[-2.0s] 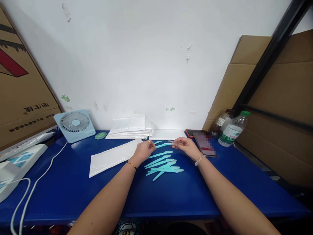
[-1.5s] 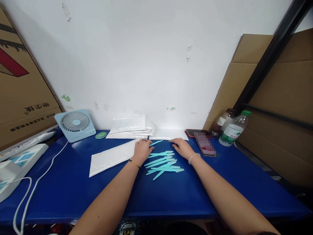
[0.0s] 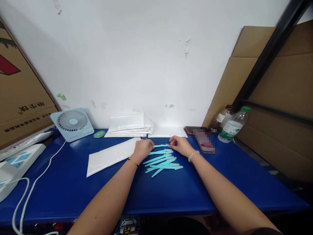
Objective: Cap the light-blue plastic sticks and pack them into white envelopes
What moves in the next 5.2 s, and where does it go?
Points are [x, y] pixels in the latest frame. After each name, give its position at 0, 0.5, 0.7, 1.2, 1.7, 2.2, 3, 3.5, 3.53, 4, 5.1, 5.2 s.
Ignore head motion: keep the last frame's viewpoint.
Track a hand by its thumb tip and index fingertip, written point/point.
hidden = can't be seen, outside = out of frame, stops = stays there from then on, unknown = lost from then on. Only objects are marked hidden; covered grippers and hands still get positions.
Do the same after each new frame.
white padded envelope: [112, 156] [112, 156] [112, 156] [112, 156] [112, 156] [121, 151] [147, 180] [139, 181] [139, 181] [140, 185] [139, 180] [149, 164]
bunch of light-blue plastic sticks: [162, 162] [162, 162] [162, 162] [165, 159] [162, 155] [168, 148] [179, 133] [181, 131] [181, 131] [177, 136] [164, 133] [167, 126]
left hand: [153, 147]/[153, 147] [155, 148]/[154, 147] [157, 149]/[156, 148] [160, 163]/[160, 160] [158, 159]/[159, 147] [139, 151]/[141, 139] [149, 142]/[168, 141] [150, 142]/[170, 144] [150, 142]/[170, 144] [154, 146]/[174, 148] [149, 140]/[168, 144] [150, 140]/[168, 145]
right hand: [171, 146]/[170, 143] [170, 148]/[169, 144] [169, 148]/[167, 144] [170, 163]/[165, 160] [168, 157]/[165, 154] [175, 153]/[175, 151] [191, 147]/[192, 144] [195, 140]/[193, 140] [195, 141]/[193, 140] [190, 143]/[188, 143] [171, 146]/[169, 137] [175, 138]/[173, 130]

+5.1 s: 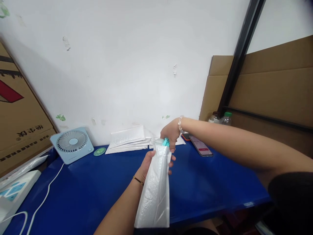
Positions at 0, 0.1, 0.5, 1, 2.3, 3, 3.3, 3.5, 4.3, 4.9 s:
white padded envelope: [156, 187] [160, 172] [167, 164] [165, 171] [171, 132] [169, 140] stops
white padded envelope: [127, 135] [127, 135] [127, 135] [127, 135] [127, 135] [127, 137] [144, 147] [149, 150] [145, 141] [116, 134]
bunch of light-blue plastic sticks: [166, 142] [168, 136] [168, 132] hidden hidden hidden hidden hidden hidden hidden
bunch of light-blue plastic sticks: hidden hidden hidden hidden hidden hidden hidden hidden [160, 160] [151, 165]
left hand: [156, 150]/[172, 152] [156, 150]/[172, 153] [162, 168]/[177, 161] [162, 168]/[176, 155] [136, 140]/[149, 138] [131, 144]/[135, 144] [128, 143]/[134, 140] [134, 142]/[133, 139] [144, 126]/[138, 124] [121, 117]/[110, 113]
right hand: [175, 153]/[171, 146] [177, 146]/[174, 138] [176, 139]/[171, 131] [168, 137]/[159, 132] [181, 131]/[184, 131] [138, 135]/[139, 135] [155, 151]/[154, 146] [162, 152]/[164, 147] [160, 171]/[155, 152] [158, 167]/[153, 162]

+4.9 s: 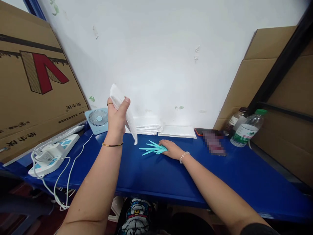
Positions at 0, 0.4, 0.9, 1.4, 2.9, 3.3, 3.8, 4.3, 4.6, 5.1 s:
white padded envelope: [125, 114] [117, 149] stops
bunch of light-blue plastic sticks: [156, 149] [166, 161] stops
left hand: [128, 99]/[122, 96] [143, 151]/[139, 136] [162, 153]/[159, 151] [163, 143]/[162, 147] [159, 140]/[159, 142] [159, 153]/[158, 152] [166, 147]/[165, 147] [163, 143]/[163, 143] [166, 149]/[165, 148] [163, 142]/[163, 138]
right hand: [162, 152]/[158, 147] [173, 150]/[169, 141] [180, 151]/[180, 150] [176, 144]/[178, 145] [178, 143]/[179, 143] [177, 145]/[175, 143] [171, 145]/[171, 146] [168, 153]/[166, 150] [170, 148]/[171, 148] [175, 145]/[173, 144]

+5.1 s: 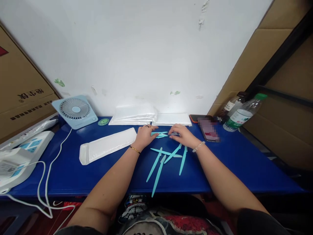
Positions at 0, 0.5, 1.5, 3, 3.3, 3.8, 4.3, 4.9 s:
light-blue plastic stick: [158, 176] [158, 176] [158, 176] [158, 176] [158, 176] [158, 176] [167, 150] hidden
left hand: [158, 133]/[158, 129] [163, 152]/[160, 150] [157, 139]/[154, 141] [160, 153]/[152, 149] [160, 148]/[159, 149] [162, 139]/[157, 135] [165, 151]/[163, 151] [166, 142]/[159, 130]
right hand: [171, 137]/[169, 136] [177, 137]/[175, 138] [171, 140]/[172, 145] [177, 135]/[176, 135] [168, 147]/[165, 144] [180, 134]/[180, 133] [171, 152]/[169, 151] [186, 146]/[183, 142]

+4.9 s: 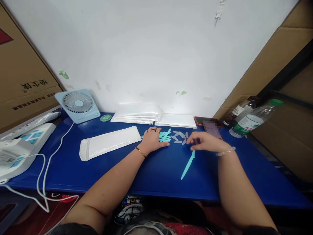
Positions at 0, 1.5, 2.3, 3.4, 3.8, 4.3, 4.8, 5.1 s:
left hand: [169, 143]/[162, 130] [161, 135]/[160, 138] [165, 139]/[164, 142] [165, 136]/[165, 139] [166, 138]/[166, 141] [170, 144]/[168, 148] [158, 139]/[158, 136] [158, 134]/[158, 135]
right hand: [190, 149]/[187, 145] [181, 136]/[179, 136] [178, 138]/[174, 137] [189, 127]/[189, 124] [188, 126]/[190, 129] [179, 133]/[182, 136] [175, 138]/[176, 140] [178, 133]/[176, 133]

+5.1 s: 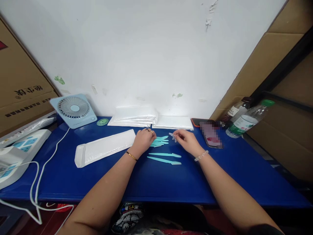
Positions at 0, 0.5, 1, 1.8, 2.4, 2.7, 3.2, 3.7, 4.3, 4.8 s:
left hand: [155, 137]/[155, 139] [160, 137]/[159, 139] [164, 141]/[163, 138] [153, 140]/[152, 144] [157, 142]/[157, 145] [155, 147]/[156, 145] [151, 142]/[151, 145] [153, 139]/[153, 142] [155, 140]/[155, 143] [153, 143]/[154, 141]
right hand: [174, 136]/[173, 136] [172, 137]/[169, 138] [169, 140]/[167, 141] [176, 140]/[175, 141] [169, 143]/[167, 145] [182, 137]/[178, 137] [182, 139]/[182, 140] [177, 134]/[176, 134] [169, 136]/[170, 139] [177, 139]/[173, 137]

